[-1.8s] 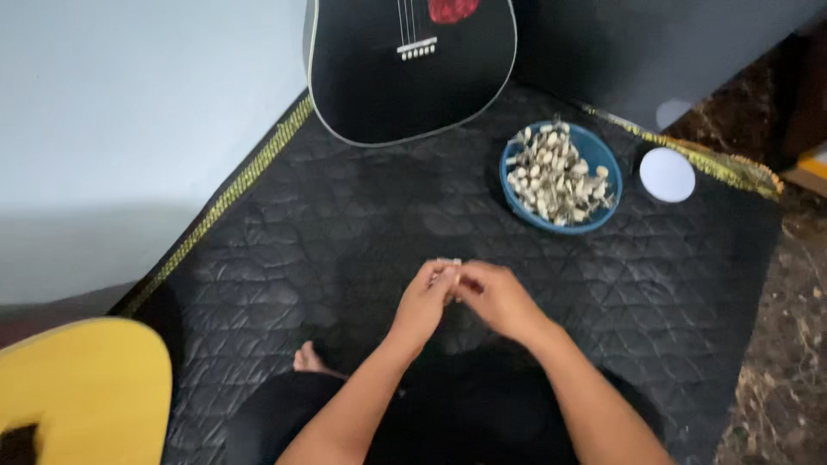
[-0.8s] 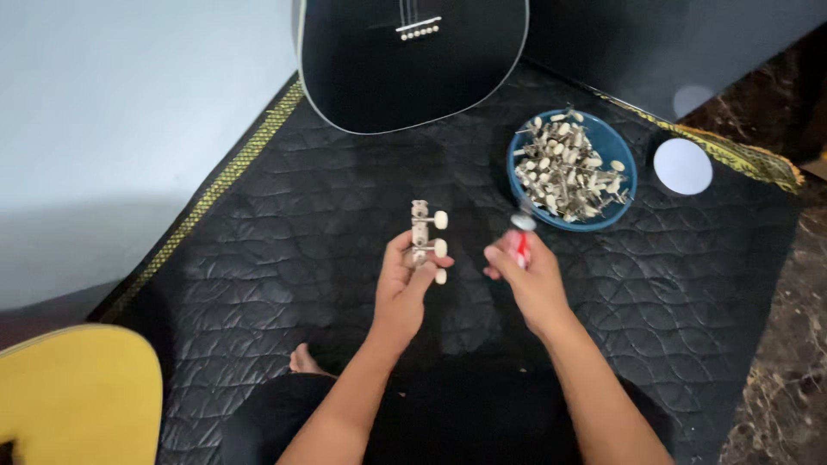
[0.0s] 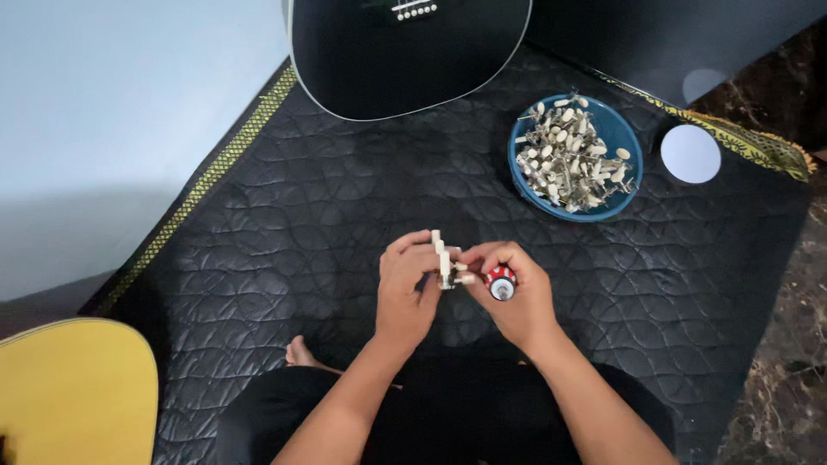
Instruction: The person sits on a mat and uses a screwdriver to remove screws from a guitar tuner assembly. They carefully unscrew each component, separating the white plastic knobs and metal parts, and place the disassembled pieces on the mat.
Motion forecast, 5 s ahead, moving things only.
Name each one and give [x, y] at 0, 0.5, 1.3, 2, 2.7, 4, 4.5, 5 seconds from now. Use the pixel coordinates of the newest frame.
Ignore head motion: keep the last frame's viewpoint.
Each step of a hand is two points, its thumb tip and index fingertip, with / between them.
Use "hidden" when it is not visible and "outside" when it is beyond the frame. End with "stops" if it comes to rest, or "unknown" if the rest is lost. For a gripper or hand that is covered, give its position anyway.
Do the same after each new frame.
three-knob guitar tuner assembly: [446, 265] [418, 242] [378, 228] [385, 234] [390, 244] [393, 240] [396, 242] [407, 241]
screwdriver with American flag handle: [500, 283] [519, 277] [462, 274] [461, 279] [459, 280] [461, 278] [461, 281] [487, 238]
left hand: [447, 263]/[457, 264] [424, 255]/[416, 216] [398, 236]/[378, 218] [407, 240]/[392, 226] [403, 247]/[392, 239] [409, 244]/[397, 232] [409, 250]/[398, 235] [408, 247]/[407, 234]
right hand: [457, 273]/[484, 271] [467, 274]/[496, 274] [456, 296]/[462, 255] [456, 295]/[459, 261] [461, 293]/[452, 265] [462, 288]/[448, 259] [457, 293]/[447, 262] [470, 258]/[487, 239]

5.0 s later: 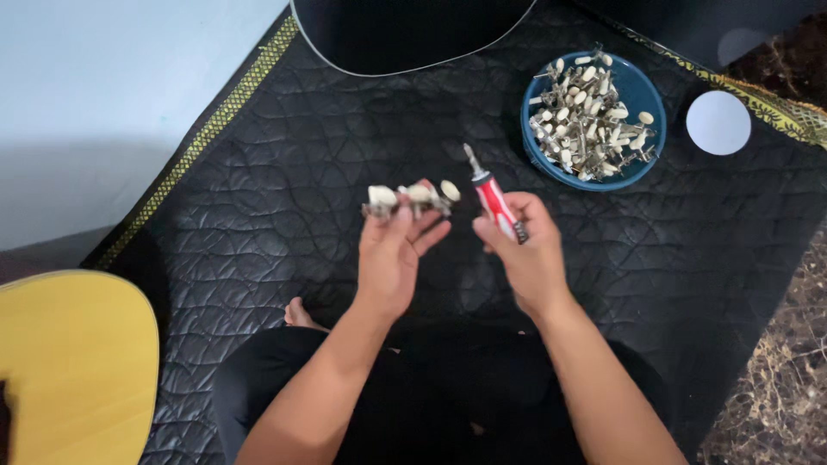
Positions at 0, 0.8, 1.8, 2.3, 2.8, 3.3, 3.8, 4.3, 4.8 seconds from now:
three-knob guitar tuner assembly: [408, 201] [459, 267] [437, 224] [436, 223] [433, 234] stops
screwdriver with American flag handle: [494, 201] [492, 213] [485, 276] [485, 276] [475, 275] [475, 278] [458, 275] [476, 274] [473, 270]
left hand: [410, 208]/[409, 194] [466, 269]/[463, 232] [438, 235]/[446, 214] [435, 232]/[440, 213] [429, 247]/[435, 237] [431, 257]/[438, 245] [431, 256]/[436, 242] [434, 252]/[440, 237] [431, 249]/[436, 235]
right hand: [475, 222]/[494, 202] [476, 242]/[491, 208] [485, 292]/[485, 261] [479, 300]/[485, 261] [469, 282]/[465, 261] [474, 290]/[457, 259] [467, 297]/[455, 268] [472, 295]/[464, 262] [471, 295]/[476, 247]

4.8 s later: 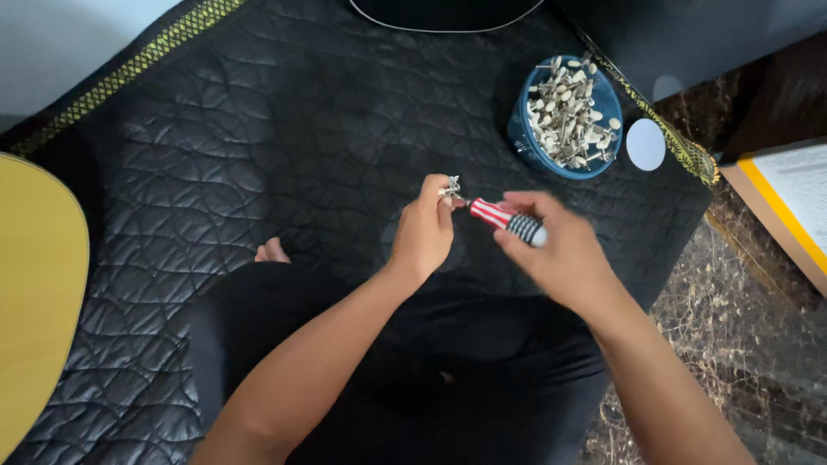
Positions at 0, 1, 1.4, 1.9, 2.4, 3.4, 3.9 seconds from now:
three-knob guitar tuner assembly: [451, 190] [454, 188] [444, 185] [440, 171] [441, 152] [444, 170] [443, 183]
screwdriver with American flag handle: [500, 217] [497, 186] [489, 176] [500, 171] [507, 181] [504, 180] [499, 185]
left hand: [445, 199]/[451, 187] [450, 197]/[457, 179] [441, 192]/[449, 177] [437, 179]/[440, 164] [444, 159]/[460, 144] [442, 167]/[440, 151] [444, 188]/[444, 175]
right hand: [497, 238]/[504, 197] [499, 188]/[512, 142] [494, 178]/[504, 149] [510, 172]/[520, 151] [523, 183]/[518, 164] [503, 190]/[512, 172] [497, 195]/[506, 170]

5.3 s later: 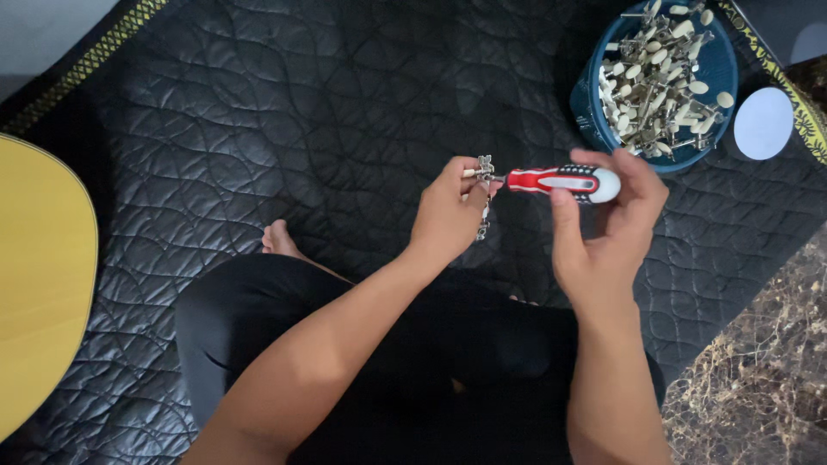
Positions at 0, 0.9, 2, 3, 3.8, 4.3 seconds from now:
right hand: [556, 193]/[614, 154] [576, 189]/[599, 175] [581, 185]/[601, 167] [569, 182]/[593, 162] [568, 188]/[595, 171] [586, 191]/[605, 161]

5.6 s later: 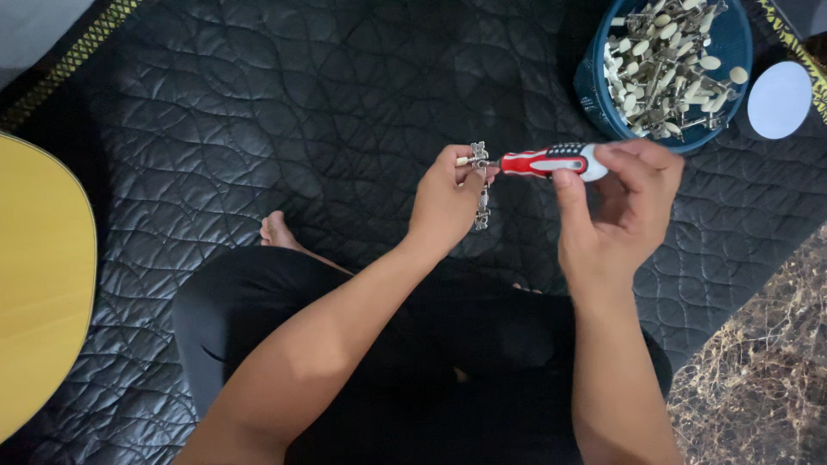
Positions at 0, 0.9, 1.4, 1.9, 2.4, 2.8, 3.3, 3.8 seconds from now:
right hand: [568, 167]/[600, 152] [567, 170]/[593, 144] [586, 171]/[600, 138] [570, 167]/[592, 135] [558, 164]/[584, 143] [575, 169]/[598, 133] [579, 168]/[586, 149] [550, 164]/[588, 149]

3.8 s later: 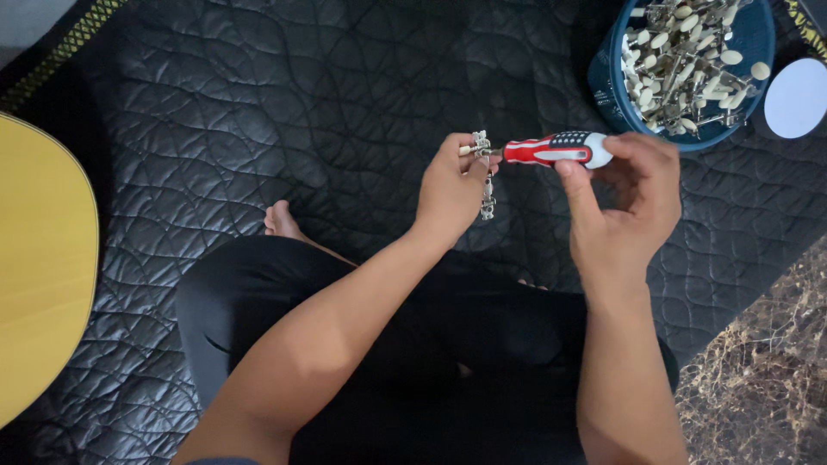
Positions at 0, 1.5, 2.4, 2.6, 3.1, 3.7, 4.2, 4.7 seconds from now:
three-knob guitar tuner assembly: [487, 176] [477, 172] [453, 162] [457, 162] [461, 163] [467, 144] [478, 131] [484, 129]
screwdriver with American flag handle: [550, 151] [539, 151] [540, 168] [535, 171] [567, 151] [567, 168] [576, 165] [579, 165]
left hand: [482, 159]/[487, 146] [475, 159]/[479, 145] [450, 168]/[455, 153] [453, 168]/[460, 157] [460, 144]/[459, 140] [462, 125]/[461, 125] [484, 147]/[462, 109] [487, 149]/[469, 99]
right hand: [568, 158]/[608, 142] [558, 163]/[572, 149] [547, 182]/[548, 167] [544, 184]/[544, 169] [579, 164]/[612, 132] [587, 178]/[619, 153] [601, 180]/[628, 153] [604, 177]/[629, 154]

